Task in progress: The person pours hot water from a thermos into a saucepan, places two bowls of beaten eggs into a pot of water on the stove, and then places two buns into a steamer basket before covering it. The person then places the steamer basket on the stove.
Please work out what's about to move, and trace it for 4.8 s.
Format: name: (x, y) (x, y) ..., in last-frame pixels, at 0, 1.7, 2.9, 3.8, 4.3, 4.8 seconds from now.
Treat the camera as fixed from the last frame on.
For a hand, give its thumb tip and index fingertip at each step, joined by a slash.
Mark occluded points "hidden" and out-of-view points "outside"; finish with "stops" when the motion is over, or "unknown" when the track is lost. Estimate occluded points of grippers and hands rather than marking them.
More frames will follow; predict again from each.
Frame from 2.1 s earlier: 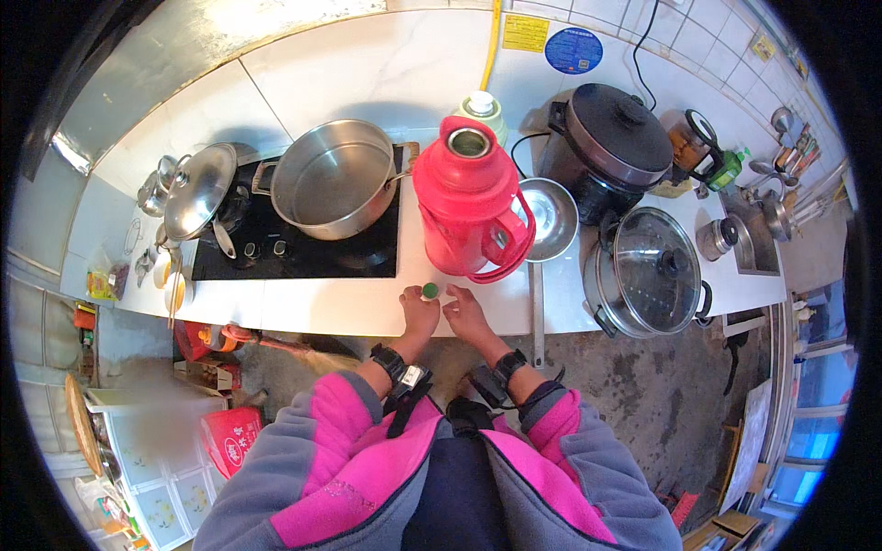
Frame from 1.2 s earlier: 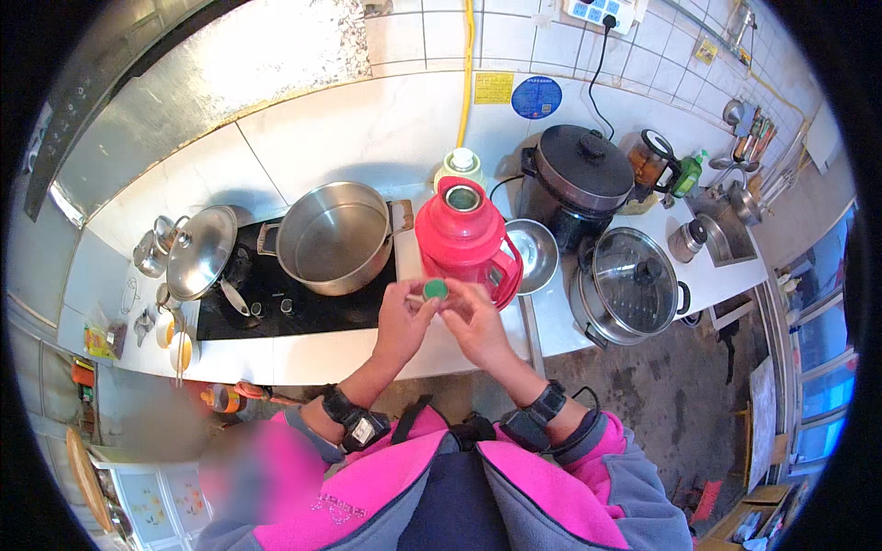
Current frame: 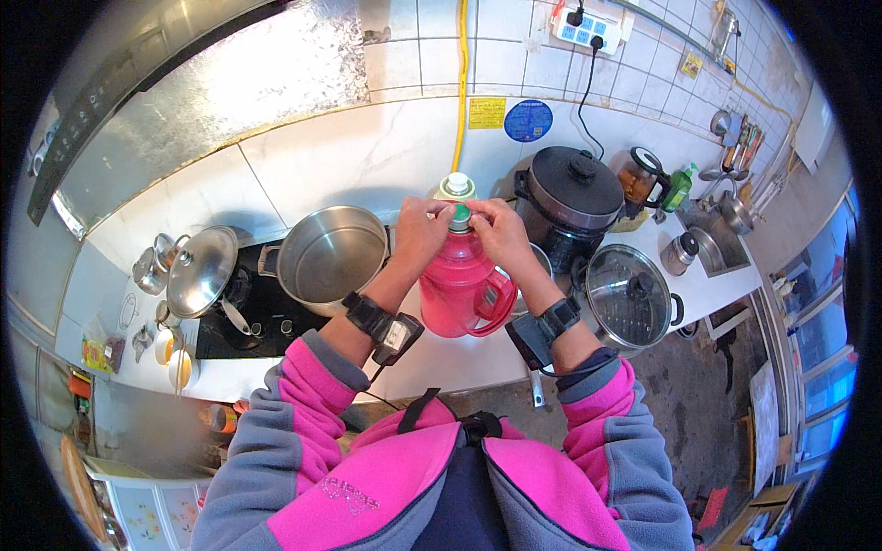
green-topped thermos stopper: (459, 214) (433, 233) (509, 445) (571, 465) (547, 453) (538, 418)
red thermos: (459, 280) (473, 282) (538, 483) (584, 462) (553, 449) (548, 416)
left hand: (451, 211)/(445, 206) (450, 255)/(425, 212) (522, 467)/(508, 419) (574, 475)/(577, 447) (549, 462)/(550, 439) (541, 425)/(540, 405)
right hand: (474, 219)/(469, 208) (459, 310)/(464, 307) (513, 487)/(516, 487) (562, 492)/(566, 481) (543, 479)/(548, 470) (539, 439)/(543, 432)

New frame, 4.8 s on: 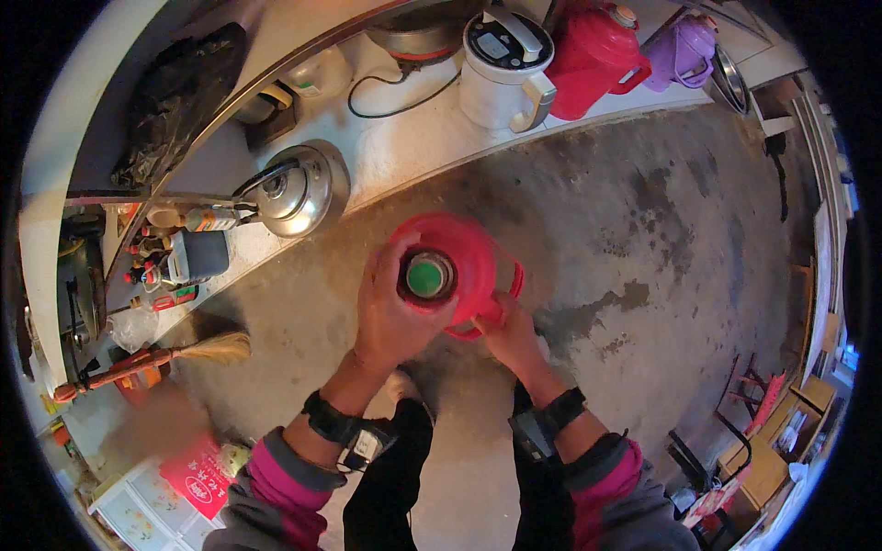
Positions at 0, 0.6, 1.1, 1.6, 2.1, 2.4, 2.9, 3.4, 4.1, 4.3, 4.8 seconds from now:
green-topped thermos stopper: (425, 277) (403, 99) (399, 71) (385, 46) (391, 55) hidden hidden hidden hidden hidden hidden
red thermos: (448, 269) (435, 142) (427, 118) (418, 96) (412, 112) (412, 112) (412, 112) (412, 112) hidden hidden hidden
left hand: (447, 294)/(419, 235) (432, 124)/(398, 76) (425, 95)/(396, 56) (408, 71)/(379, 31) (403, 177)/(387, 171) (458, 350)/(453, 339) (301, 412)/(317, 377) (91, 364)/(121, 341) (39, 198)/(64, 188) (35, 186)/(56, 179) (47, 133)/(67, 128)
right hand: (472, 314)/(484, 292) (454, 173)/(466, 166) (447, 141)/(459, 138) (428, 119)/(445, 112) (454, 221)/(469, 202) (470, 361)/(466, 343) (323, 417)/(323, 374) (132, 276)/(180, 184) (155, 128)/(197, 59) (142, 116)/(200, 72) (130, 131)/(175, 91)

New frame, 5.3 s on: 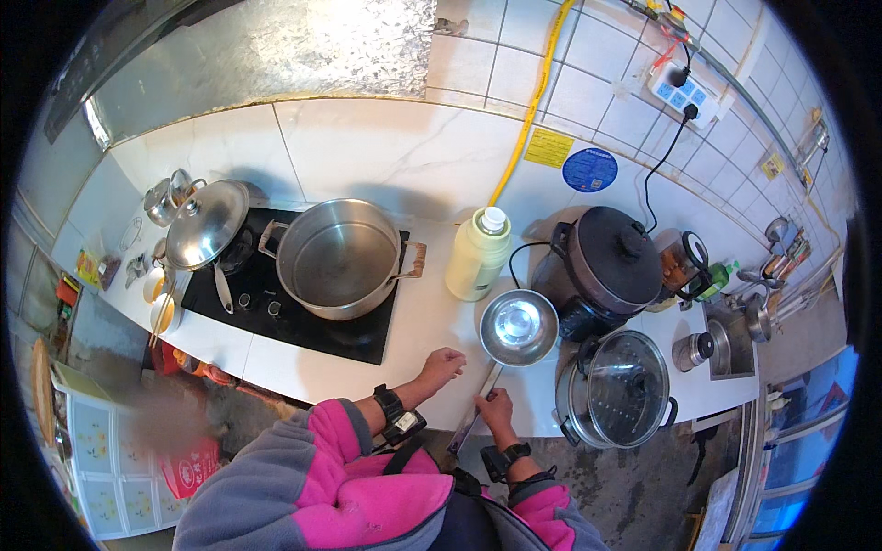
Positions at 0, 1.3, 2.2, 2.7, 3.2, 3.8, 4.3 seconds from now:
pair of wooden chopsticks: (161, 315) (161, 315) (161, 315) (161, 315) (172, 314) (182, 308) (202, 289)
left hand: (465, 360)/(464, 360) (348, 412)/(355, 412) (221, 395)/(227, 394) (173, 372)/(177, 372) (171, 340)/(177, 342) (185, 346)/(191, 347) (183, 334)/(186, 333)
right hand: (474, 397)/(489, 395) (377, 408)/(381, 401) (236, 384)/(238, 379) (198, 361)/(203, 359) (179, 343)/(187, 343) (195, 338)/(200, 343) (216, 321)/(221, 321)

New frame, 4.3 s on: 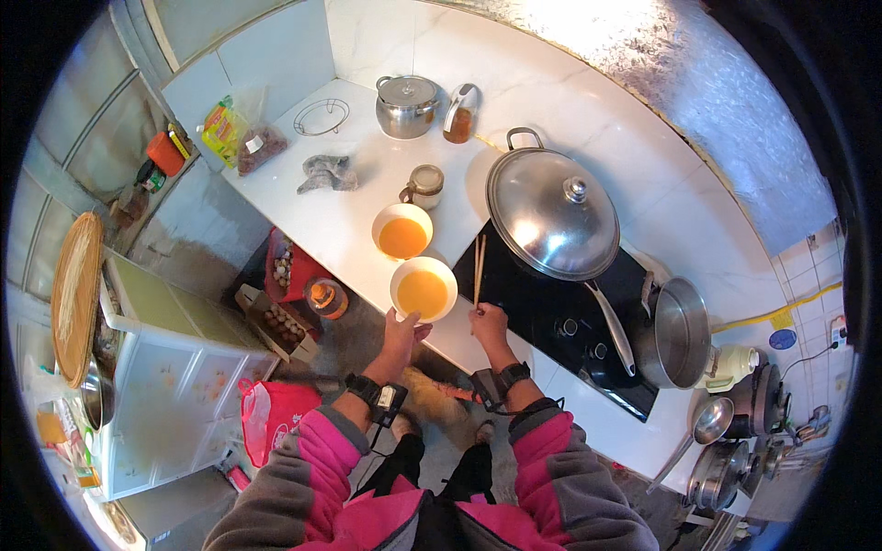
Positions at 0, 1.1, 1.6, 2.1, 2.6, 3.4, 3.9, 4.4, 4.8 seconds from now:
pair of wooden chopsticks: (478, 270) (458, 268) stops
white bowl of beaten egg: (423, 289) (446, 319) (548, 344) (678, 354) (679, 329) (659, 313) (661, 307) (668, 309) (678, 311)
left hand: (417, 314)/(406, 306) (429, 345)/(423, 324) (518, 369)/(510, 339) (648, 366)/(642, 348) (657, 331)/(649, 319) (636, 314)/(633, 301) (636, 308)/(633, 294) (644, 312)/(634, 288) (654, 300)/(642, 274)
right hand: (470, 311)/(472, 313) (467, 339)/(470, 326) (561, 366)/(561, 358) (673, 372)/(672, 366) (675, 345)/(673, 344) (658, 331)/(656, 329) (658, 325)/(656, 322) (670, 319)/(674, 314) (662, 296)/(667, 290)

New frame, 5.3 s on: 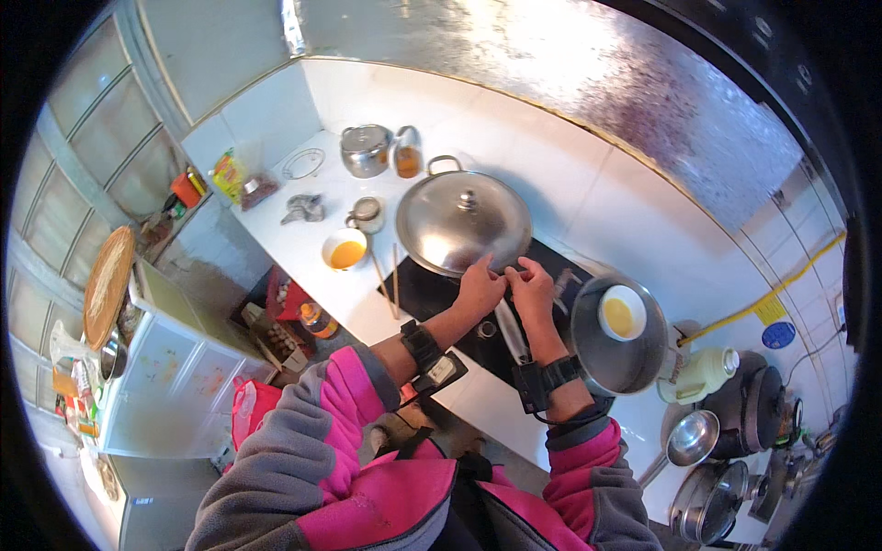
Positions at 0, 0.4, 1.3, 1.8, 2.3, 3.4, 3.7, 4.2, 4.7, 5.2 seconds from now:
white bowl of beaten egg: (345, 249) (345, 249) (350, 252) (350, 260) (384, 275) (617, 346) (613, 351) (602, 359) stops
left hand: (505, 277)/(489, 253) (399, 283)/(387, 271) (346, 270)/(340, 265) (345, 279)/(339, 270) (370, 304)/(358, 284) (585, 339)/(580, 325) (587, 339)/(580, 332) (581, 346)/(572, 340) stops
right hand: (506, 271)/(518, 262) (401, 275)/(412, 270) (366, 265)/(373, 260) (370, 276)/(371, 270) (406, 296)/(407, 286) (628, 367)/(626, 356) (626, 365)/(624, 361) (614, 368)/(615, 365) stops

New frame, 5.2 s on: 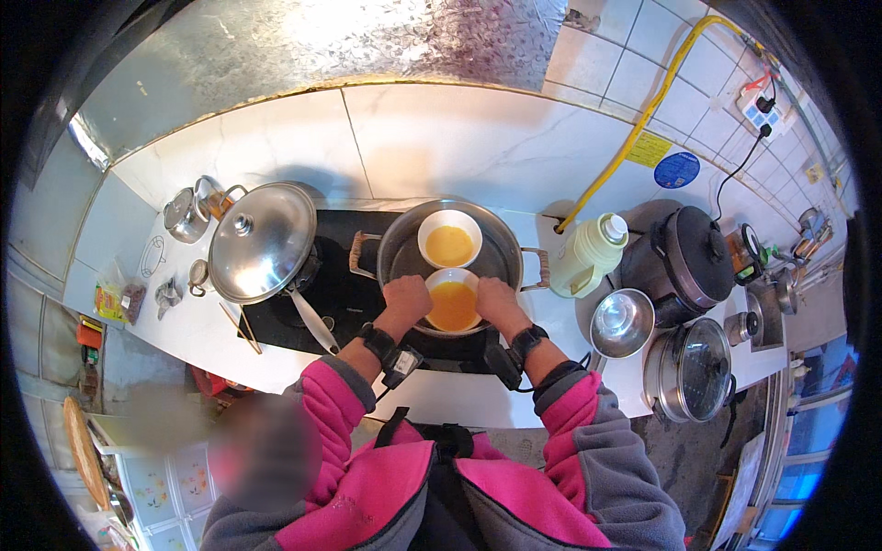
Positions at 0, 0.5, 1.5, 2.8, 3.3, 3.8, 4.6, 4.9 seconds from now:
stove control knob: hidden (367, 331) (371, 331) (376, 327) (402, 338) (382, 332) (369, 328) (370, 328)
left hand: (420, 295)/(416, 294) (437, 312)/(433, 311) (378, 340)/(377, 322) (382, 340)/(381, 317) (402, 350)/(404, 329) (390, 347)/(384, 321) (375, 339)/(372, 325) (376, 339)/(370, 326)
right hand: (482, 294)/(483, 291) (455, 307)/(457, 297) (390, 351)/(388, 332) (387, 349)/(388, 331) (405, 351)/(410, 339) (390, 353)/(394, 342) (374, 347)/(378, 332) (376, 345)/(380, 329)

